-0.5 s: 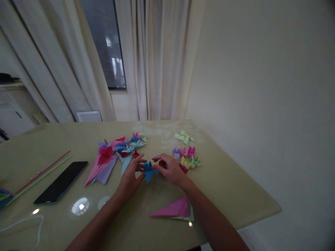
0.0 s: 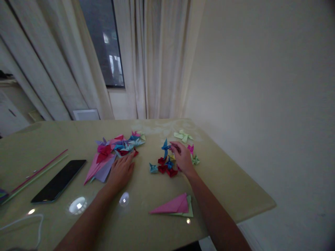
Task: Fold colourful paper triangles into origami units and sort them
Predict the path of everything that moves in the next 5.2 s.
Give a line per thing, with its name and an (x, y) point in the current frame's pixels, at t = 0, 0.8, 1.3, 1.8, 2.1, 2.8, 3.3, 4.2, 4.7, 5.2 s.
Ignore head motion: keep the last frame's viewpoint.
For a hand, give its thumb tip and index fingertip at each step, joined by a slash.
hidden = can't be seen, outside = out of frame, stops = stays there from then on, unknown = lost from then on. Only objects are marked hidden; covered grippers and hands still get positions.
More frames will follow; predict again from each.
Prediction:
red origami flower: (136, 153) (139, 154) (149, 164) (150, 159) stops
red origami flower: (124, 153) (124, 153) (124, 153) (133, 155) (138, 157) (149, 160) (154, 155) stops
light blue folded paper triangle: (121, 160) (121, 160) (121, 160) (121, 160) (121, 160) (121, 160) (123, 159) (148, 156) (150, 156) (179, 137)
left hand: (132, 162)/(134, 153) (134, 163)/(138, 160) (144, 168)/(146, 169) (122, 159)/(126, 151) (124, 159)/(123, 147) (141, 162)/(141, 154) (119, 163)/(122, 164) (141, 164)/(143, 155) (138, 160)/(140, 162) (127, 159)/(129, 153)
right hand: (171, 146)/(168, 143) (169, 147)/(166, 147) (152, 163)/(147, 158) (155, 158)/(153, 157) (155, 159)/(154, 159) (153, 158)/(151, 158) (160, 153)/(159, 154) (155, 155)/(155, 157) (155, 156)/(157, 147) (184, 141)/(186, 145)

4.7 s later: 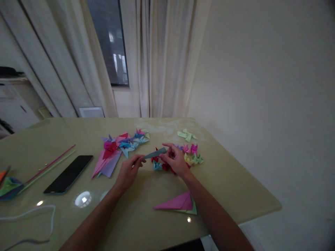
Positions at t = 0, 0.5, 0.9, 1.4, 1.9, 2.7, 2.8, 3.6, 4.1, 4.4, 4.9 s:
light blue folded paper triangle: (157, 153) (185, 135) (186, 145) (178, 206) (177, 199) stops
pale blue origami flower: hidden (135, 145) (134, 147) (136, 150) (140, 150) (165, 177) (189, 162) (201, 150) stops
lavender folded paper triangle: (110, 166) (110, 166) (110, 166) (110, 166) (110, 166) (110, 166) (110, 166) (124, 164) (150, 163) (160, 167) (181, 181)
left hand: (143, 158)/(145, 159) (132, 156)/(134, 150) (133, 156)/(131, 155) (132, 156)/(133, 153) (136, 152)/(136, 151) (153, 166)/(157, 166) (137, 156)/(139, 153) (130, 153)/(127, 152) (146, 159)/(143, 156) (152, 169)/(150, 162) (162, 184)/(164, 184)
right hand: (160, 154)/(162, 145) (189, 140)/(190, 144) (194, 150)/(196, 156) (196, 202)/(185, 196) (197, 201)/(185, 194) (170, 176)/(168, 177) (194, 163)/(192, 162) (208, 151)/(206, 149) (153, 167)/(152, 161) (165, 168)/(161, 160) (179, 154)/(172, 155)

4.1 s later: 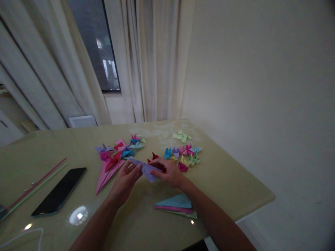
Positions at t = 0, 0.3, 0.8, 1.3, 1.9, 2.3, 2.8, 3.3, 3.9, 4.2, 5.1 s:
lavender folded paper triangle: (146, 169) (156, 172) (178, 183) (179, 193) (181, 197) (191, 199) stops
pink folded paper triangle: (104, 175) (104, 175) (104, 175) (104, 175) (104, 175) (104, 175) (114, 157) (164, 176) (165, 204) stops
light blue folded paper triangle: hidden hidden hidden hidden hidden hidden hidden (128, 168) (128, 168) (128, 163) (177, 197)
left hand: (142, 165)/(138, 162) (149, 175)/(147, 168) (160, 189)/(162, 188) (165, 192)/(167, 187) (168, 199)/(169, 198) (135, 168)/(135, 164) (116, 158)/(115, 157) (158, 182)/(163, 173) (152, 176)/(153, 173) (125, 166)/(126, 167) (134, 168)/(134, 159)
right hand: (149, 172)/(148, 166) (162, 172)/(158, 164) (175, 157)/(168, 158) (177, 150)/(173, 151) (177, 150)/(174, 152) (174, 153)/(171, 155) (169, 156)/(169, 159) (172, 155)/(161, 157) (171, 153)/(164, 158) stops

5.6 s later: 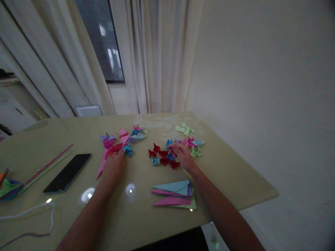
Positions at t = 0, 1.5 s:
left hand: (120, 158)/(122, 156) (153, 165)/(157, 159)
right hand: (173, 145)/(166, 148) (166, 156)/(162, 157)

